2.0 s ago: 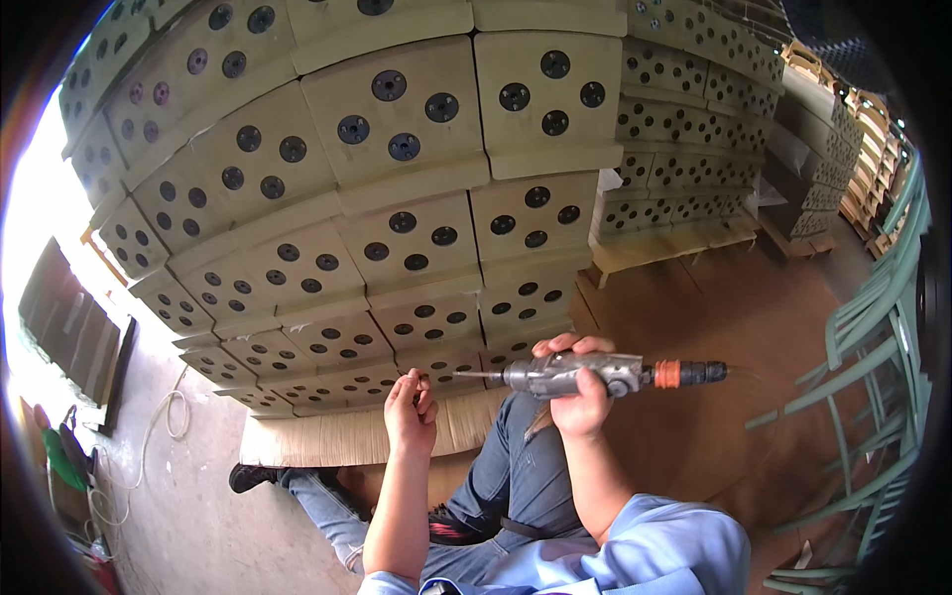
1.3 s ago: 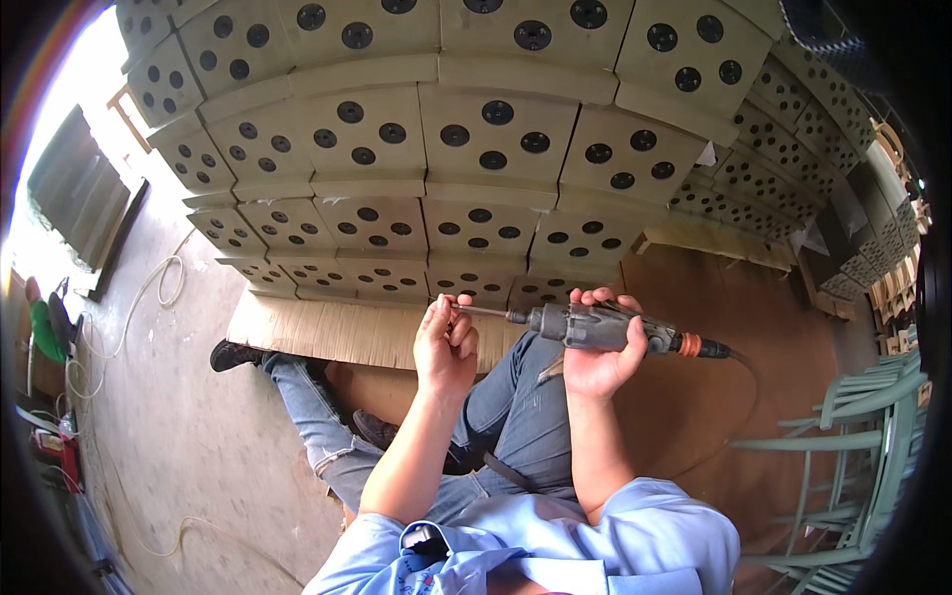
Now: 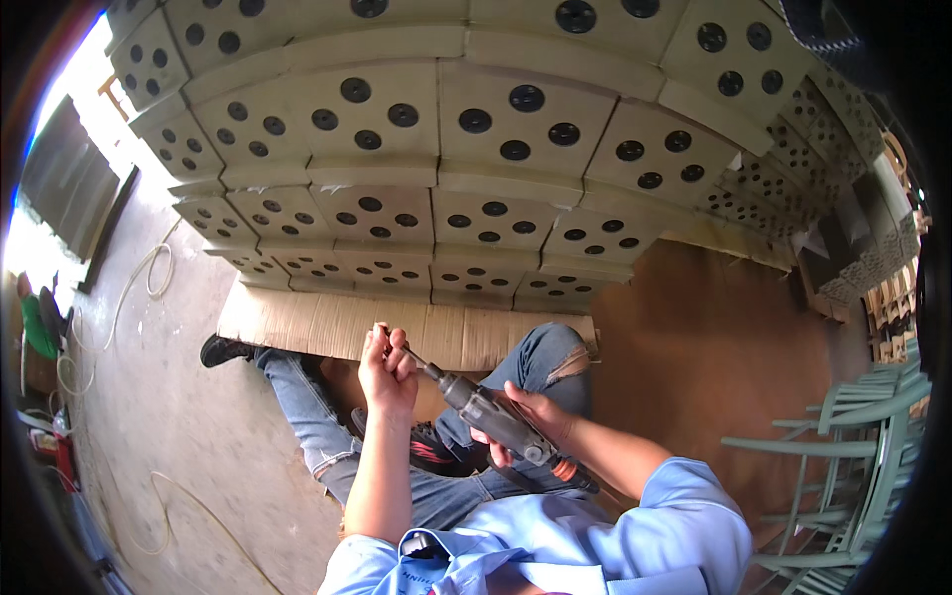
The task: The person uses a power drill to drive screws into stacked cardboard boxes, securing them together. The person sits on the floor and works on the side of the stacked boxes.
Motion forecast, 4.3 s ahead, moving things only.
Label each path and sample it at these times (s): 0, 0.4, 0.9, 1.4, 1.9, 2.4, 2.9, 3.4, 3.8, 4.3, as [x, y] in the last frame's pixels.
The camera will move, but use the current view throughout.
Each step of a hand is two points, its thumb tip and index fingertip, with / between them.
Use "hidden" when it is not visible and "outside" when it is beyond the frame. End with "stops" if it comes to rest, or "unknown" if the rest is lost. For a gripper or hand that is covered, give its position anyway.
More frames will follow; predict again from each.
grey pneumatic screwdriver with orange coupling: [500, 422] [568, 415] [665, 386] [658, 360] [668, 356] [666, 343] [667, 334] [665, 329] [671, 340] [598, 373]
small dark screw: [425, 333] [482, 263] [632, 194] [644, 194] [658, 194] [675, 194] [674, 191] [670, 185] hidden hidden
left hand: [372, 329]/[382, 326] [469, 253]/[474, 260] [634, 201]/[644, 213] [630, 188]/[639, 197] [630, 187]/[640, 198] [511, 256]/[524, 267] [460, 328]/[467, 331] [467, 326]/[478, 322] [477, 331]/[482, 332] [450, 366]/[458, 352]
right hand: [513, 379]/[468, 415] [587, 393]/[540, 429] [689, 360]/[644, 358] [685, 326]/[644, 325] [695, 324]/[659, 334] [689, 307]/[653, 310] [687, 294]/[659, 310] [687, 287]/[657, 300] [702, 307]/[654, 307] [631, 333]/[565, 354]

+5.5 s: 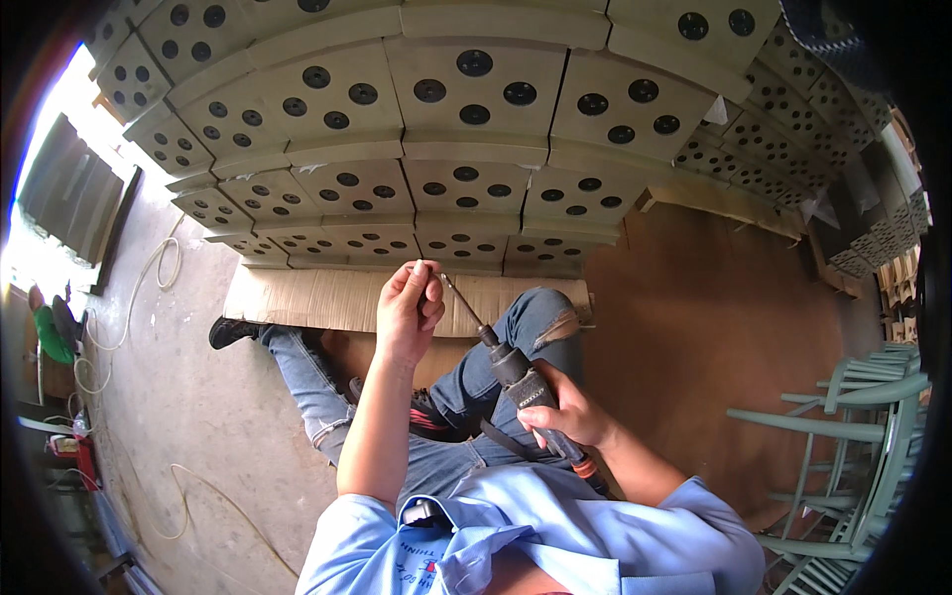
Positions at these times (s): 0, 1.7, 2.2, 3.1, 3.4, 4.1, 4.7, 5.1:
grey pneumatic screwdriver with orange coupling: [535, 403] [650, 332] [654, 324] [660, 309] [658, 301] [636, 319] [572, 379] [563, 393]
small dark screw: [440, 274] hidden hidden [645, 142] [644, 139] hidden hidden hidden
small dark screw: hidden hidden hidden hidden hidden hidden [472, 213] [459, 266]
left hand: [419, 265]/[432, 266] [627, 151]/[637, 166] [625, 144]/[637, 161] [568, 207]/[580, 212] [470, 240]/[477, 237] [485, 246]/[489, 247] [477, 216]/[483, 237] [468, 259]/[456, 277]
right hand: [522, 416]/[521, 392] [671, 296]/[630, 302] [677, 290]/[636, 296] [676, 273]/[639, 277] [672, 259]/[637, 267] [638, 296]/[614, 293] [564, 400]/[549, 356] [557, 416]/[540, 373]

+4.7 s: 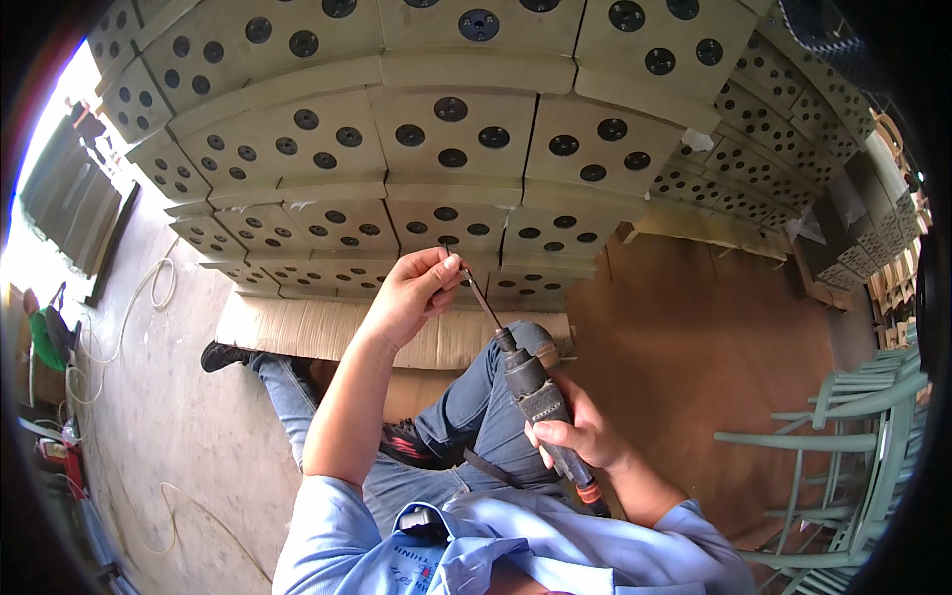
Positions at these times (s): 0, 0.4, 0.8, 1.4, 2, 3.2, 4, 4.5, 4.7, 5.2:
grey pneumatic screwdriver with orange coupling: [544, 411] [537, 423] [534, 426] [525, 425] [520, 361] [439, 326] [429, 299] [441, 309] [435, 310] [428, 308]
small dark screw: [449, 253] [437, 303] [434, 305] [427, 323] [439, 152] [448, 128] [416, 120] [434, 129] [426, 116] [429, 115]
left hand: [454, 256]/[460, 276] [445, 297]/[435, 313] [443, 302]/[430, 318] [437, 316]/[422, 331] [419, 178]/[444, 178] [441, 135]/[466, 143] [393, 180]/[412, 178] [399, 193]/[415, 190] [428, 147]/[449, 158] [440, 138]/[457, 158]
right hand: [536, 430]/[523, 388] [530, 445]/[515, 404] [527, 449]/[515, 414] [518, 453]/[508, 403] [535, 361]/[495, 369] [476, 272]/[410, 284] [463, 222]/[407, 246] [467, 265]/[415, 287] [460, 260]/[407, 278] [456, 254]/[398, 266]

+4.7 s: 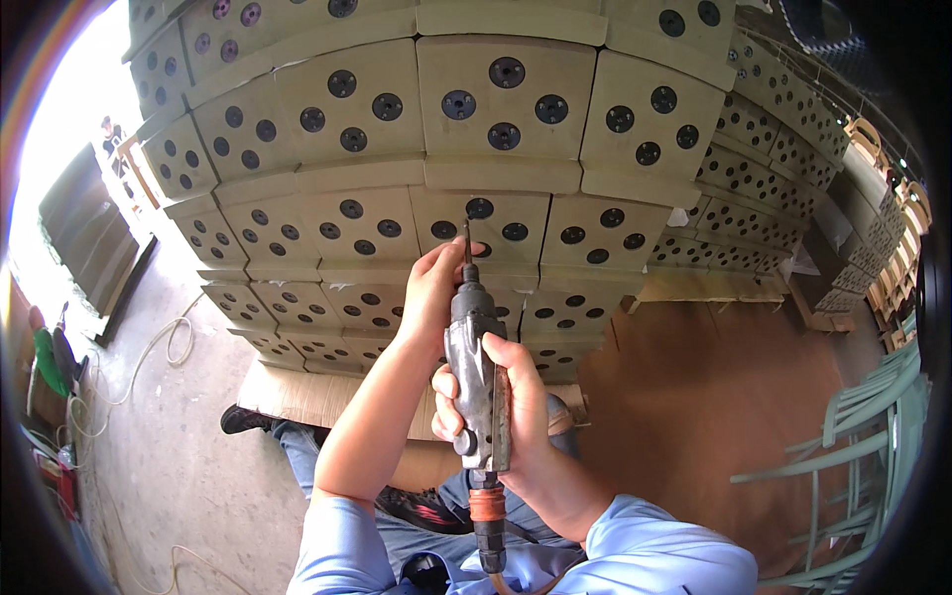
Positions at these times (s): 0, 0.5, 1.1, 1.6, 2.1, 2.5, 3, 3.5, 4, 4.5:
grey pneumatic screwdriver with orange coupling: [478, 378] [472, 376] [459, 371] [471, 384] [467, 394] [468, 392] [460, 361] [480, 385] [505, 431] [518, 426]
left hand: [460, 241]/[476, 250] [470, 234]/[483, 250] [474, 232]/[483, 253] [480, 244]/[490, 267] [480, 298]/[475, 300] [482, 293]/[490, 309] [417, 246]/[441, 259] [404, 222]/[414, 220] [424, 233]/[432, 236] [442, 236]/[451, 238]
right hand: [497, 337]/[454, 353] [494, 333]/[447, 343] [492, 319]/[439, 334] [504, 339]/[457, 353] [492, 323]/[459, 334] [481, 327]/[453, 342] [472, 311]/[445, 329] [483, 344]/[461, 360] [493, 425]/[478, 400] [526, 408]/[490, 414]

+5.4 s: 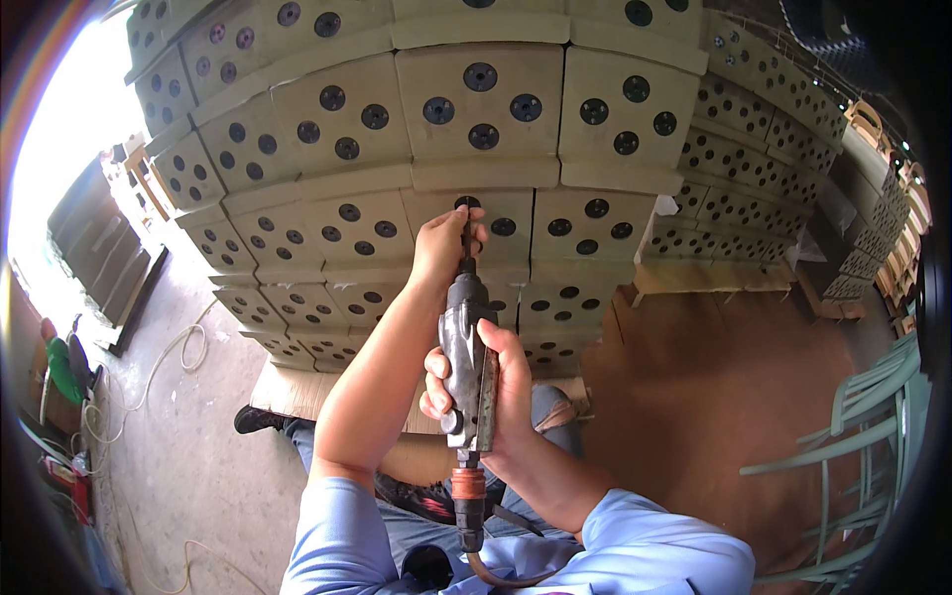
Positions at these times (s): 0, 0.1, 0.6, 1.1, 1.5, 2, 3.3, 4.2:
grey pneumatic screwdriver with orange coupling: [469, 366] [467, 365] [462, 351] [463, 340] [452, 331] [508, 450] [507, 473] [521, 395]
small dark screw: hidden hidden hidden hidden hidden hidden [418, 373] [501, 240]
left hand: [463, 207]/[480, 214] [461, 211]/[478, 217] [473, 369]/[477, 357] [450, 304]/[455, 305] [379, 317]/[380, 305] [402, 325]/[400, 319] [421, 367]/[422, 357] [499, 245]/[513, 254]
right hand: [491, 322]/[454, 340] [493, 319]/[451, 336] [488, 307]/[450, 322] [487, 284]/[446, 306] [471, 278]/[443, 296] [495, 457]/[488, 431] [498, 485]/[488, 454] [535, 361]/[501, 384]

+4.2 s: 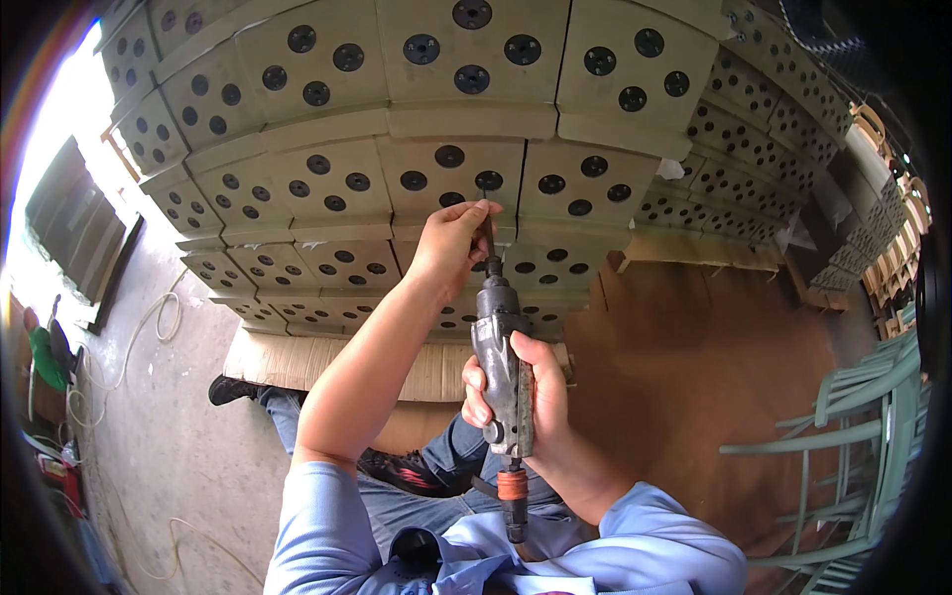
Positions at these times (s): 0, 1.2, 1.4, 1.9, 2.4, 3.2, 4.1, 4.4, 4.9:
grey pneumatic screwdriver with orange coupling: [504, 372] [478, 334] [478, 329] [494, 400] [505, 416] [520, 385] [510, 364] [504, 356] [495, 352]
small dark screw: hidden hidden hidden hidden [430, 270] [478, 209] [495, 195] [494, 185] [489, 184]
left hand: [482, 203]/[497, 212] [417, 287]/[429, 280] [412, 307]/[423, 302] [401, 266]/[412, 258] [417, 243]/[429, 231] [474, 230]/[487, 236] [487, 213]/[494, 207] [497, 257]/[508, 273] [491, 254]/[506, 280]
right hand: [521, 334]/[483, 359] [494, 287]/[460, 307] [495, 283]/[462, 304] [489, 380]/[475, 372] [493, 414]/[482, 391] [531, 369]/[497, 378] [532, 321]/[489, 352] [528, 295]/[480, 330] [516, 294]/[472, 337]

